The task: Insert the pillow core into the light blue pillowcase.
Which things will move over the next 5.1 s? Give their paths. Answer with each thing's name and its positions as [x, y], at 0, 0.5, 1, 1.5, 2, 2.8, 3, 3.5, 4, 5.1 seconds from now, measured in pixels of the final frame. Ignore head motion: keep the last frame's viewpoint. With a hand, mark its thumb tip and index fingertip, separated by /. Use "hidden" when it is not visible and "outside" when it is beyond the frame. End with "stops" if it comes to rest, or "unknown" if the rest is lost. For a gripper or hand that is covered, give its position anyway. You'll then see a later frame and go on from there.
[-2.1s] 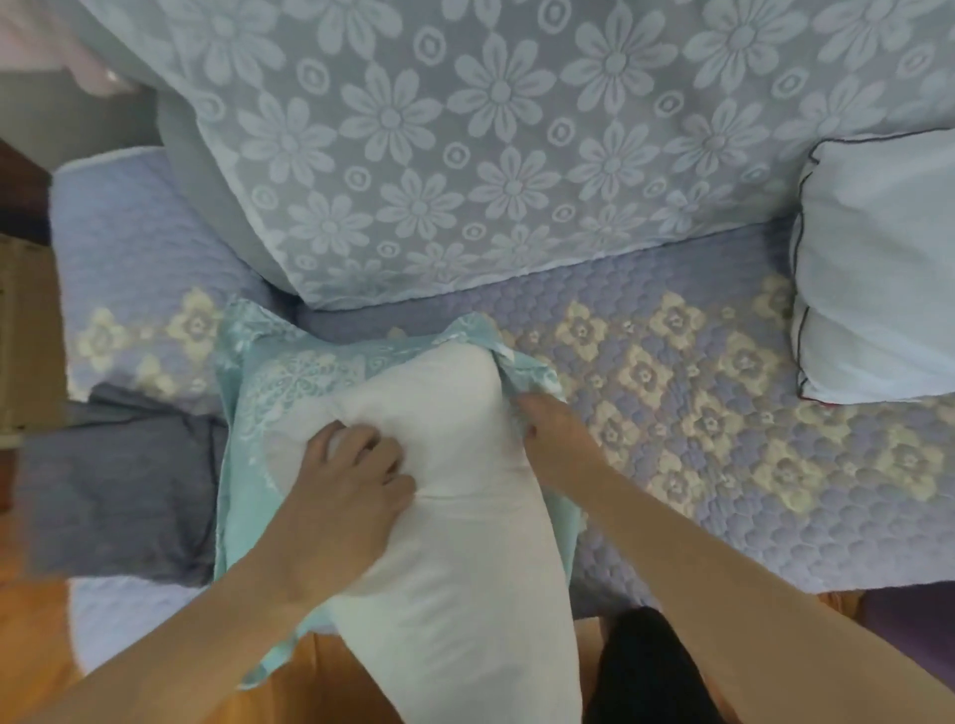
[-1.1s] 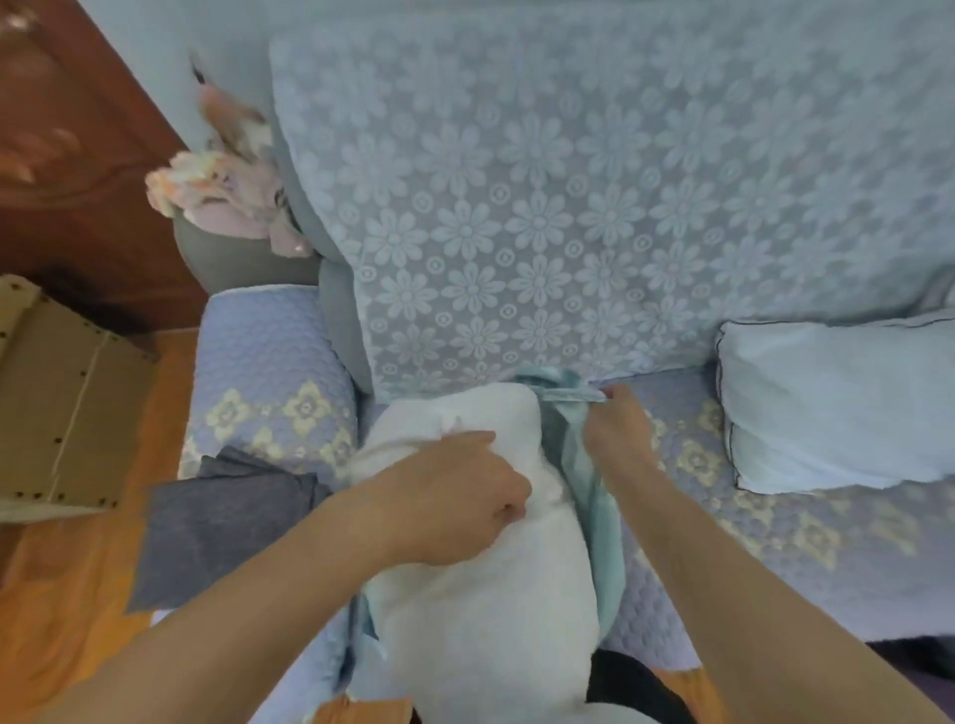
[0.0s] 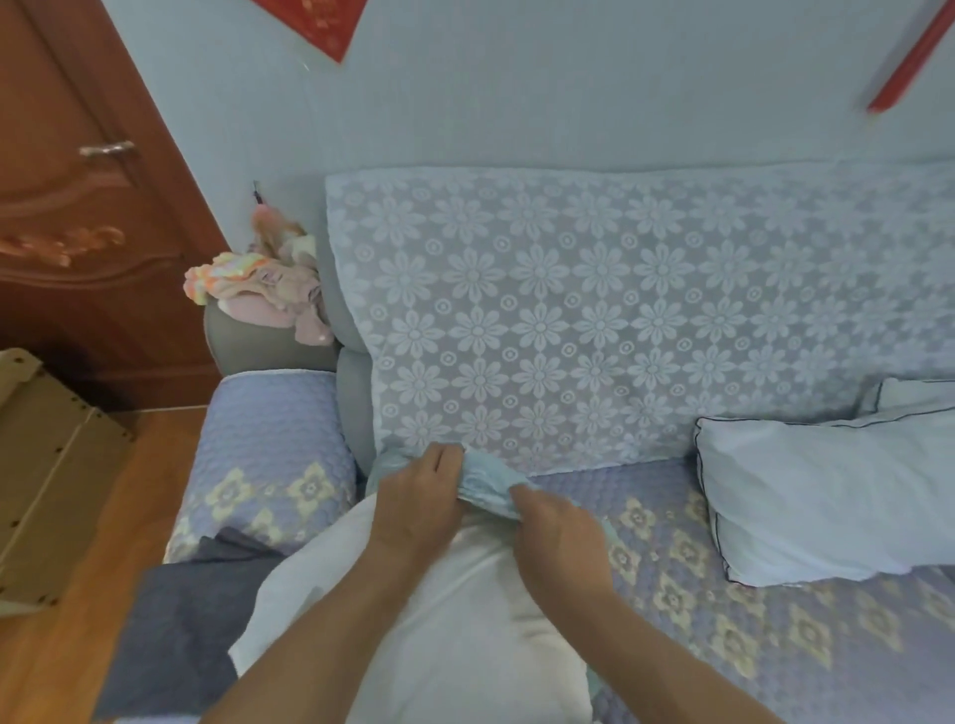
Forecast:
plain white pillow core: [448, 634] [440, 639] [457, 640] [463, 644] [458, 634] [453, 647] [462, 638] [464, 632] [448, 615] [454, 579]
light blue pillowcase: [486, 485] [484, 496] [484, 480] [483, 489] [486, 480] [470, 484] [487, 480] [449, 466] [501, 486] [514, 473]
left hand: [446, 477]/[451, 462] [424, 468]/[426, 459] [492, 521]/[479, 513] [482, 496]/[452, 456] [485, 488]/[468, 476] [465, 499]/[454, 497] [486, 485]/[482, 468] [482, 486]/[491, 486] [489, 487]/[497, 480] [307, 504]/[237, 480]
right hand: [528, 536]/[518, 518] [490, 547]/[488, 524] [544, 511]/[534, 466] [534, 514]/[531, 470] [521, 508]/[509, 483] [513, 532]/[514, 520] [522, 505]/[515, 495] [514, 502]/[495, 479] [521, 502]/[505, 491] [520, 469]/[508, 440]

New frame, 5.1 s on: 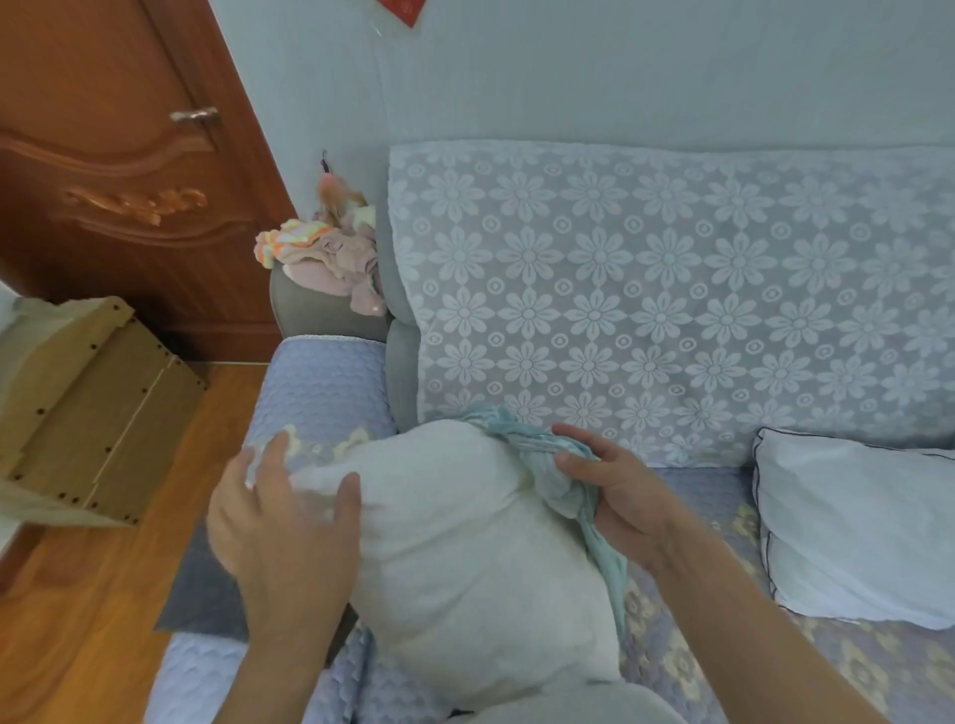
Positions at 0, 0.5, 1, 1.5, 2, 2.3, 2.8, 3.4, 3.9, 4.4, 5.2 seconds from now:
plain white pillow core: [477, 560] [515, 610] [529, 600] [539, 606] [550, 623] [566, 651] [540, 674] [596, 690] [660, 721] [678, 605] [695, 666]
light blue pillowcase: [549, 463] [524, 467] [560, 497] [563, 496] [582, 505] [597, 521] [584, 545] [605, 533] [477, 493] [703, 424] [683, 445]
left hand: [344, 467]/[282, 436] [473, 567]/[499, 530] [522, 527]/[533, 503] [539, 526]/[544, 523] [550, 594]/[542, 538] [581, 629]/[565, 560] [548, 526]/[552, 521] [549, 498]/[557, 512] [625, 462]/[645, 479] [537, 432]/[558, 418] [615, 491]/[637, 499]
right hand: [556, 459]/[547, 428] [511, 523]/[517, 457] [584, 536]/[560, 505] [552, 538]/[554, 536] [590, 559]/[576, 554] [586, 595]/[589, 594] [590, 627]/[590, 631] [693, 583]/[681, 587] [652, 497]/[665, 517] [769, 385]/[765, 405] [764, 467]/[781, 425]

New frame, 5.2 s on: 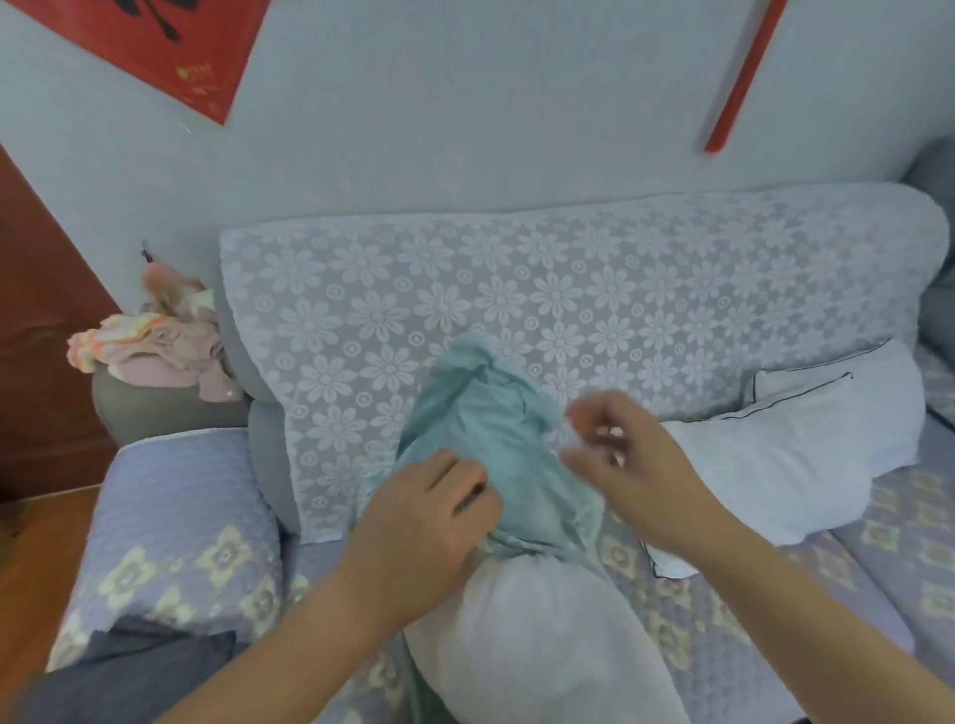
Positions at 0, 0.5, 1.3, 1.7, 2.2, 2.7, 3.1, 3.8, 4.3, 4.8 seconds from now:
plain white pillow core: [537, 642] [444, 564] [425, 551] [441, 544] [466, 563] [447, 548] [419, 498] [390, 470] [444, 483] [422, 537]
light blue pillowcase: [500, 455] [370, 437] [401, 413] [396, 435] [395, 450] [405, 454] [406, 413] [453, 437] [509, 510] [499, 566]
left hand: [453, 511]/[473, 512] [399, 517]/[427, 497] [447, 451]/[450, 475] [422, 490]/[419, 480] [422, 511]/[428, 498] [428, 587]/[441, 562] [489, 558]/[513, 513] [466, 568]/[457, 554] [487, 513]/[481, 518] [499, 554]/[524, 546]
right hand: [555, 456]/[560, 420] [488, 563]/[507, 471] [503, 558]/[494, 517] [504, 484]/[513, 457] [532, 489]/[527, 469] [550, 525]/[549, 499] [523, 487]/[528, 478] [456, 462]/[469, 498] [466, 581]/[445, 573] [502, 498]/[511, 509]

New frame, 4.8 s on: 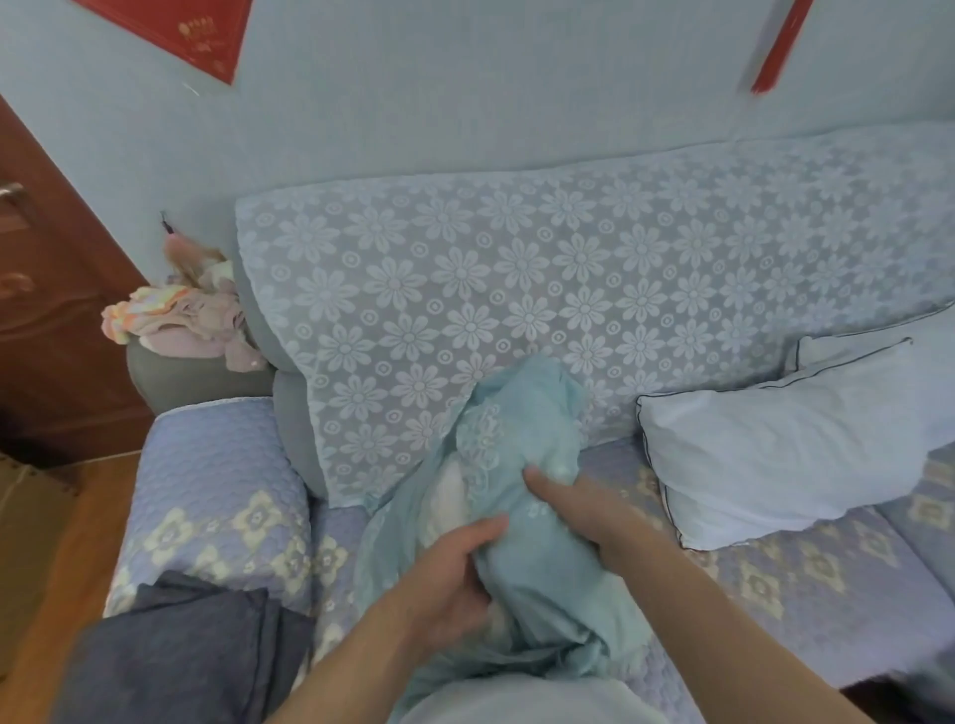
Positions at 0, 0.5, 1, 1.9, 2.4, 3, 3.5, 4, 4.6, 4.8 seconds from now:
plain white pillow core: [445, 505] [601, 507] [601, 507] hidden hidden hidden hidden hidden hidden hidden
light blue pillowcase: [515, 537] [549, 549] [588, 545] [591, 562] [590, 551] [594, 547] [595, 542] [552, 559] [564, 537] [575, 531]
left hand: [514, 526]/[541, 518] [491, 580]/[500, 583] [600, 539]/[606, 541] [574, 502]/[572, 508] [619, 533]/[632, 533] [613, 518]/[638, 522] [619, 501]/[628, 507] [528, 523]/[519, 520] [575, 475]/[562, 474] [600, 456]/[597, 455]
right hand: [520, 469]/[529, 480] [670, 506]/[679, 491] [660, 536]/[676, 536] [671, 601]/[655, 591] [639, 580]/[634, 585] [641, 591]/[621, 577] [642, 590]/[621, 570] [605, 613]/[608, 610] [643, 587]/[659, 600] [636, 560]/[639, 569]

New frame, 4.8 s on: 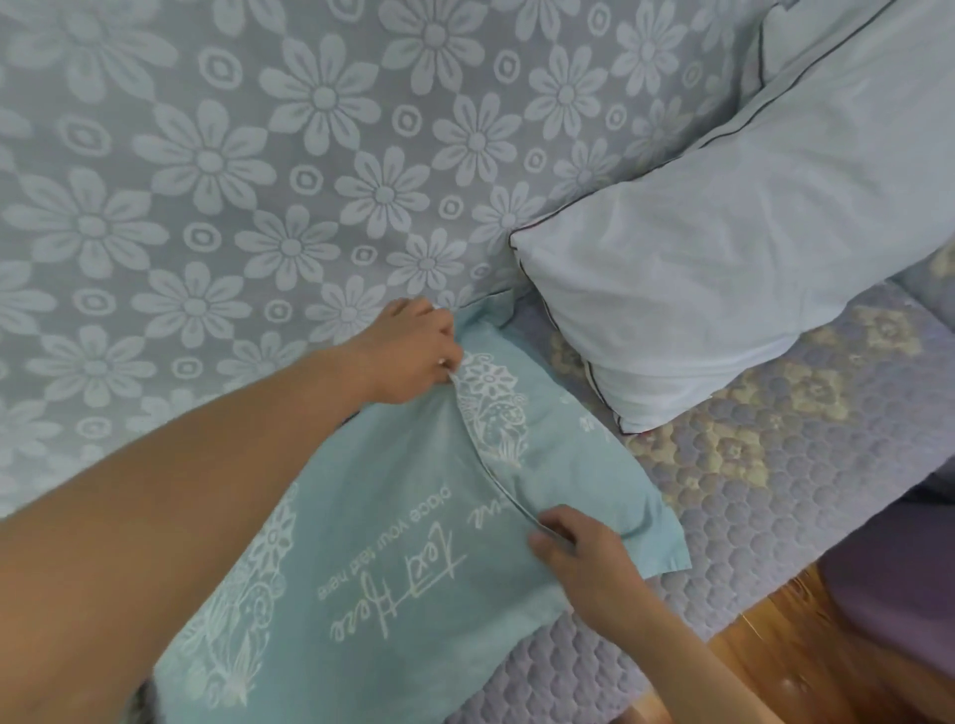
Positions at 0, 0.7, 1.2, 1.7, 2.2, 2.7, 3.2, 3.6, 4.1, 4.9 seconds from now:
plain white pillow core: hidden [477, 475] [472, 512] hidden hidden hidden hidden hidden hidden hidden
light blue pillowcase: [418, 530] [422, 549] [426, 564] [411, 594] [398, 598] [397, 586] [394, 587] [396, 588] [396, 594] [408, 583]
left hand: [450, 373]/[448, 370] [429, 418]/[458, 403] [431, 459]/[462, 443] [420, 519]/[458, 527] [352, 529]/[367, 532] [460, 500]/[423, 488] [375, 453]/[386, 453] [499, 512]/[509, 476] outside [565, 699]/[580, 650]
right hand: [532, 532]/[537, 548] [545, 494]/[532, 483] [520, 567]/[509, 579] [452, 625]/[421, 613] outside [525, 617]/[519, 621] [457, 594]/[462, 603] [519, 565]/[515, 568] [477, 531]/[493, 508] [553, 466]/[543, 432]

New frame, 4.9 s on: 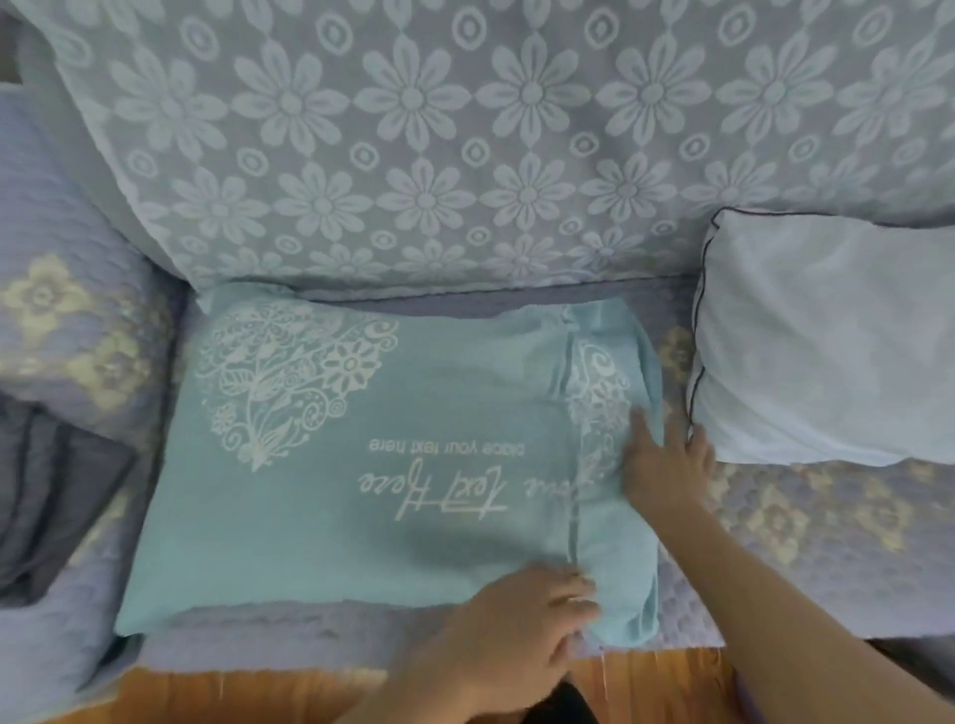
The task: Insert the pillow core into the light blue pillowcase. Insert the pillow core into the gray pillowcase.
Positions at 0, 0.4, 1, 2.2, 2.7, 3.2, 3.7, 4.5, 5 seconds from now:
light blue pillowcase: [410, 463] [421, 447] [410, 439] [335, 480] stops
white pillow core with dark piping: [836, 340] [836, 340] [836, 340] [763, 303] [471, 335] [521, 366] stops
gray pillowcase: [48, 500] [48, 500] [48, 500] [48, 500] [48, 500] [23, 468] outside [295, 299] outside
left hand: [566, 632]/[594, 602] [254, 558]/[269, 550] [287, 281]/[284, 262] [680, 407]/[557, 261] outside/[2, 583] outside unknown
right hand: [631, 442]/[633, 409] [551, 570]/[523, 586] [588, 277]/[586, 251] outside [271, 425]/[286, 351] [103, 502]/[151, 443] unknown

